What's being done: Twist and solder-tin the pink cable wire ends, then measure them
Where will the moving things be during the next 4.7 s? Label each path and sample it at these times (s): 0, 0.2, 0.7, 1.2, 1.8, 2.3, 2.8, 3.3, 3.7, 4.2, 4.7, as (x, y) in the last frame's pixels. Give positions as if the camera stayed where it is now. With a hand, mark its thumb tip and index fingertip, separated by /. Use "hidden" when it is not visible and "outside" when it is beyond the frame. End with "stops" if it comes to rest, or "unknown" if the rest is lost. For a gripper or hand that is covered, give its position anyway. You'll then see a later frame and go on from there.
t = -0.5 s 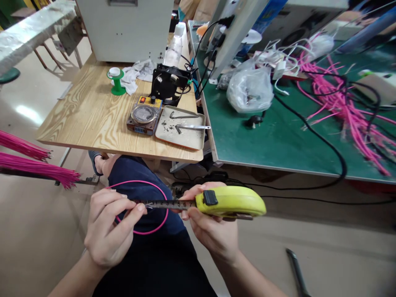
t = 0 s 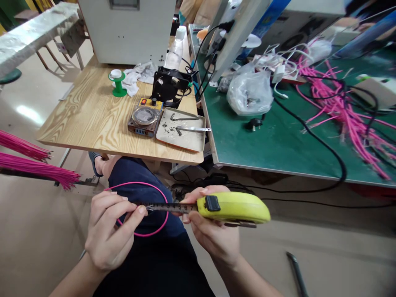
yellow tape measure: (233, 208) (233, 209) (234, 210) (236, 213) (232, 209) (230, 206) (229, 206) (228, 205) (229, 204) (227, 202) (219, 198)
left hand: (135, 204)/(143, 211) (135, 204)/(143, 210) (135, 205)/(143, 212) (135, 206)/(142, 215) (136, 205)/(142, 209) (137, 205)/(142, 206) (135, 205)/(143, 207) (136, 204)/(143, 207) (134, 205)/(143, 207) (135, 204)/(140, 208) (143, 205)/(144, 210)
right hand: (187, 209)/(206, 195) (188, 210)/(206, 195) (187, 211)/(205, 195) (187, 213)/(206, 198) (188, 211)/(206, 195) (187, 209)/(203, 193) (186, 208)/(203, 194) (185, 207)/(203, 193) (185, 208)/(202, 192) (182, 205)/(200, 191) (177, 200)/(189, 194)

